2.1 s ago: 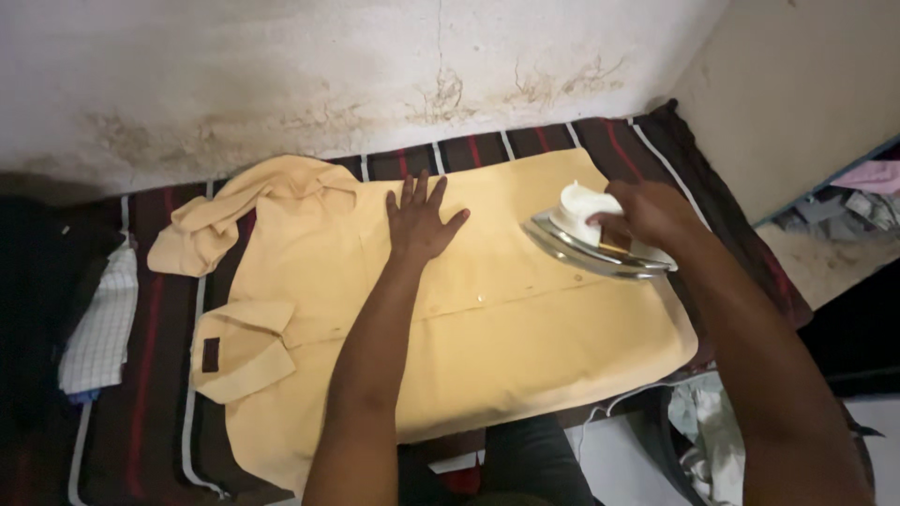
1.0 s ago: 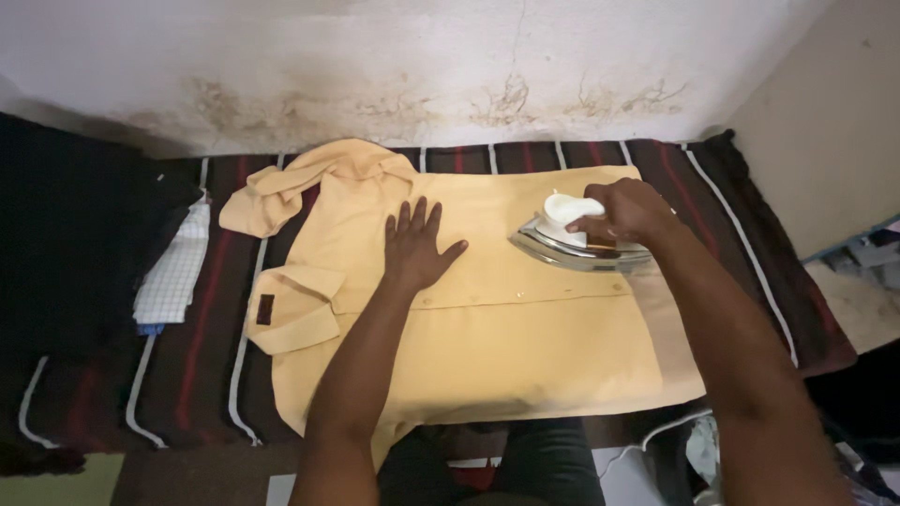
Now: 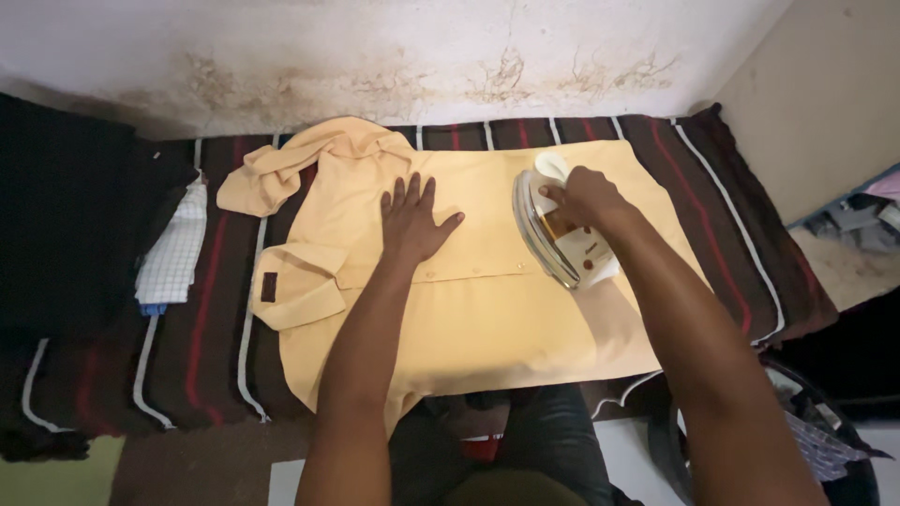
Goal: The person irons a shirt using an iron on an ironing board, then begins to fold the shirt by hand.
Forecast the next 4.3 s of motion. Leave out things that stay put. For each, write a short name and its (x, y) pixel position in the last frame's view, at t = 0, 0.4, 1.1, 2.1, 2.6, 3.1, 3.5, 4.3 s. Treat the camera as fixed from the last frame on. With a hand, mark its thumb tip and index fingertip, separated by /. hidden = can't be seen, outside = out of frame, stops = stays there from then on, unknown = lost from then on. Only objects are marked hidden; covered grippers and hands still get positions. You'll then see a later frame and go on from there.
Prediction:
white and chrome electric iron: (562, 229) (581, 283) (561, 240) (575, 251) (572, 252) (644, 363) (683, 300) (686, 279)
right hand: (541, 194)/(572, 210) (560, 244)/(594, 255) (547, 200)/(572, 203) (560, 219)/(590, 211) (563, 215)/(589, 212) (639, 322)/(668, 321) (686, 263)/(716, 267) (695, 240)/(714, 240)

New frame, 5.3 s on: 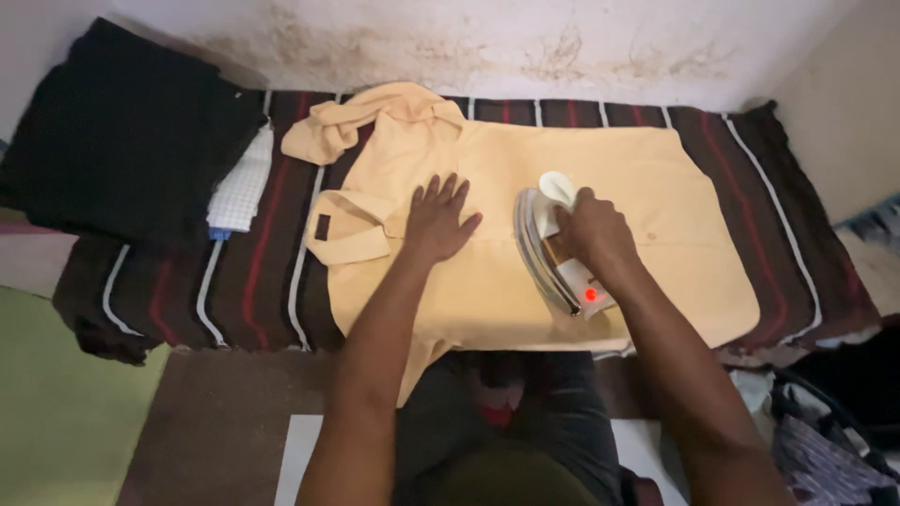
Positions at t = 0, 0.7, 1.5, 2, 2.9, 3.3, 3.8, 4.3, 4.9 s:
white and chrome electric iron: (560, 253) (557, 230) (515, 226) (511, 215) (500, 189) (456, 180) (437, 170) (430, 172) (413, 170)
pale yellow button-up shirt: (515, 239) (515, 239) (515, 239) (515, 239) (515, 239) (515, 239) (518, 220) stops
left hand: (477, 213)/(461, 177) (476, 212)/(460, 176) (424, 209)/(408, 178) (419, 209)/(405, 178) (413, 211)/(390, 176) (402, 198)/(375, 166) (365, 168)/(347, 168) (347, 195)/(346, 182) (326, 195)/(331, 190)
right hand: (556, 211)/(581, 211) (563, 188)/(579, 188) (507, 181)/(535, 181) (508, 176)/(530, 174) (491, 150)/(519, 149) (444, 146)/(466, 137) (419, 140)/(445, 131) (407, 149)/(422, 131) (392, 151)/(410, 134)

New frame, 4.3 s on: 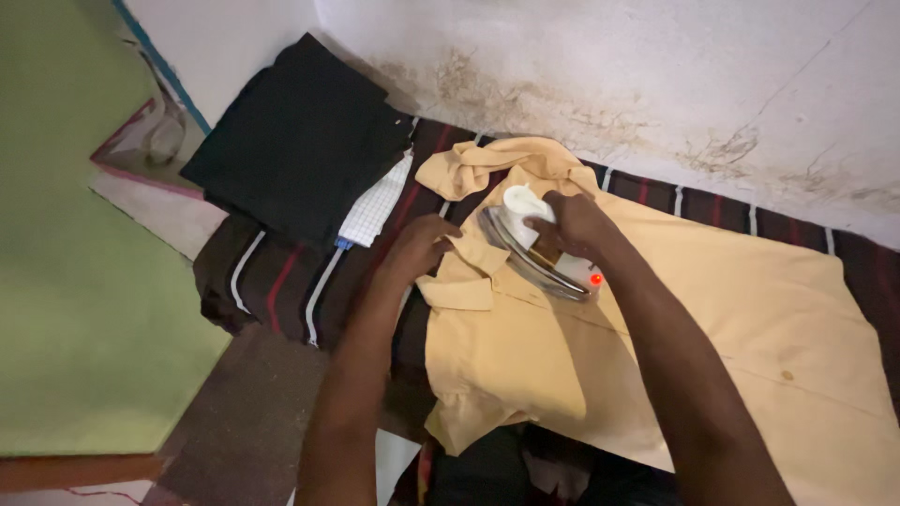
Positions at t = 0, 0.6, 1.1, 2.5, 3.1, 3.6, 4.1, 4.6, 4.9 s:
white and chrome electric iron: (540, 250) (525, 244) (524, 243) (527, 218) (564, 218) (661, 228) (678, 261) stops
left hand: (452, 245)/(455, 233) (433, 240)/(439, 237) (438, 245)/(446, 240) (439, 241)/(446, 239) (437, 241)/(446, 242) (437, 230)/(437, 225) (518, 184)/(500, 183) (526, 176)/(514, 158) (562, 220)/(560, 192)
right hand: (526, 223)/(545, 209) (511, 221)/(532, 208) (507, 228)/(521, 213) (510, 198)/(535, 186) (550, 201)/(572, 181) (649, 199)/(678, 178) (667, 235)/(694, 214) (669, 239)/(694, 229) (668, 219)/(702, 221)

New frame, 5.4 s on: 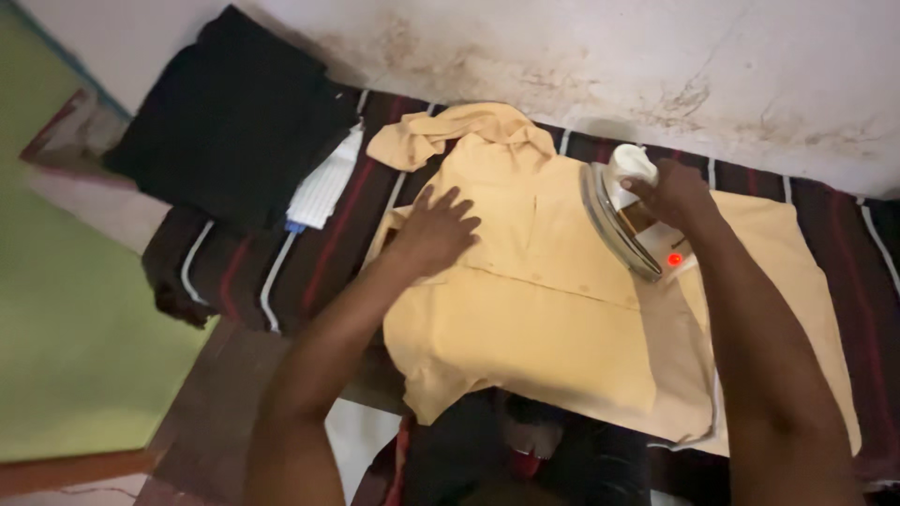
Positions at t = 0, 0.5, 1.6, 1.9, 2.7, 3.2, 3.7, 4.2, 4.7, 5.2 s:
white and chrome electric iron: (633, 218) (548, 238) (472, 250) (464, 253) (443, 245) (432, 235) (417, 236) (415, 231) (412, 255) (415, 257)
left hand: (472, 244)/(474, 221) (430, 251)/(436, 233) (399, 216)/(396, 196) (397, 214)/(393, 204) (372, 194)/(371, 181) (363, 191)/(360, 174) (352, 190)/(352, 172) (331, 188)/(341, 172) (321, 186)/(340, 173) (317, 185)/(328, 191)
right hand: (622, 184)/(651, 181) (537, 197)/(574, 198) (460, 214)/(484, 216) (451, 214)/(476, 217) (427, 209)/(451, 213) (420, 199)/(445, 220) (401, 201)/(426, 222) (403, 196)/(421, 206) (394, 220)/(422, 223) (395, 227)/(417, 226)

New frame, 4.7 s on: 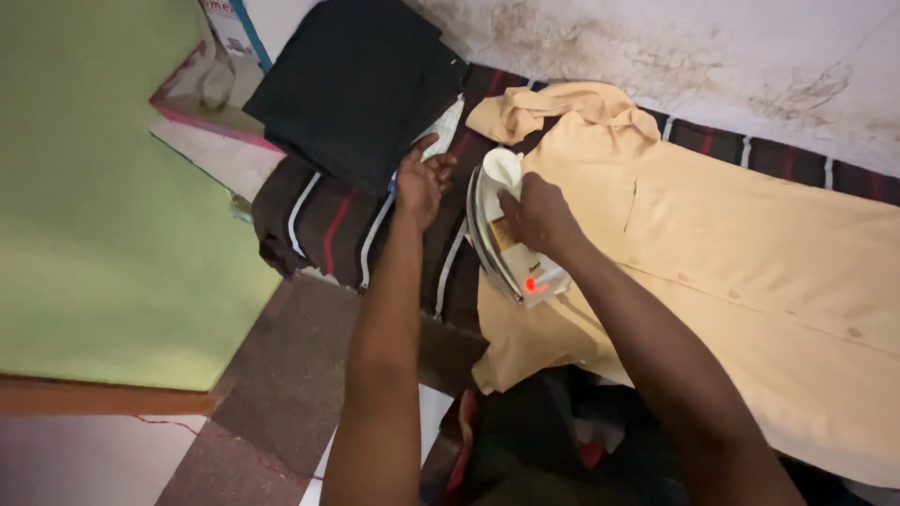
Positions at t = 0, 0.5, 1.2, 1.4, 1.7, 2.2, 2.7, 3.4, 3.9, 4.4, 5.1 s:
white and chrome electric iron: (510, 233) (514, 235) (711, 286) (723, 285) (720, 284) (702, 241) (612, 205) (587, 186) stops
left hand: (418, 152)/(437, 142) (413, 151)/(422, 159) (551, 187)/(541, 168) (562, 218)/(551, 183) (553, 224)/(545, 187) (547, 216)/(522, 189) (548, 212)/(516, 182) (529, 207)/(501, 179) (493, 193)/(494, 183) stops
right hand: (500, 194)/(525, 202) (501, 201)/(519, 204) (712, 239)/(736, 264) (730, 237)/(750, 260) (728, 237)/(748, 259) (699, 200)/(718, 203) (605, 177)/(620, 164) (572, 165)/(588, 153) (572, 165)/(587, 157) (569, 167)/(582, 154) (571, 163)/(580, 147)

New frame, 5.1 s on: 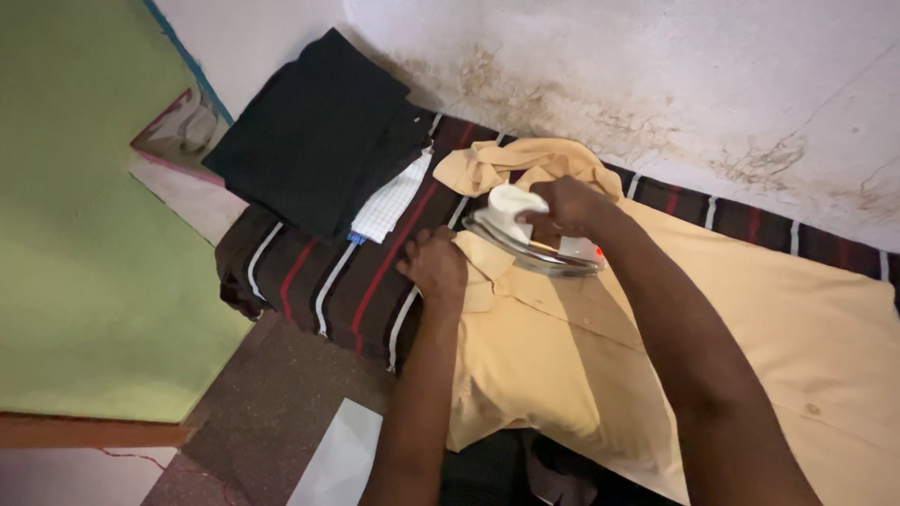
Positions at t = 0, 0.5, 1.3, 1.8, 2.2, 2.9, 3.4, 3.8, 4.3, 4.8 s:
white and chrome electric iron: (533, 236) (557, 224) (667, 258) (738, 296) (823, 337) outside outside outside outside outside
pale yellow button-up shirt: (638, 343) (642, 345) (630, 348) (630, 348) (630, 348) (630, 348) (630, 348) (630, 348) (630, 348) (638, 361)
left hand: (451, 246)/(452, 235) (450, 245)/(450, 234) (571, 252)/(553, 215) (567, 256)/(555, 219) (570, 258)/(563, 223) (670, 259)/(659, 221) (664, 264)/(674, 239) (668, 266)/(668, 234) (664, 261)/(664, 232) (649, 356)/(665, 334)
right hand: (521, 218)/(533, 201) (545, 201)/(566, 187) (659, 223)/(687, 220) (740, 258)/(773, 261) (832, 295)/(870, 306) outside outside outside outside outside

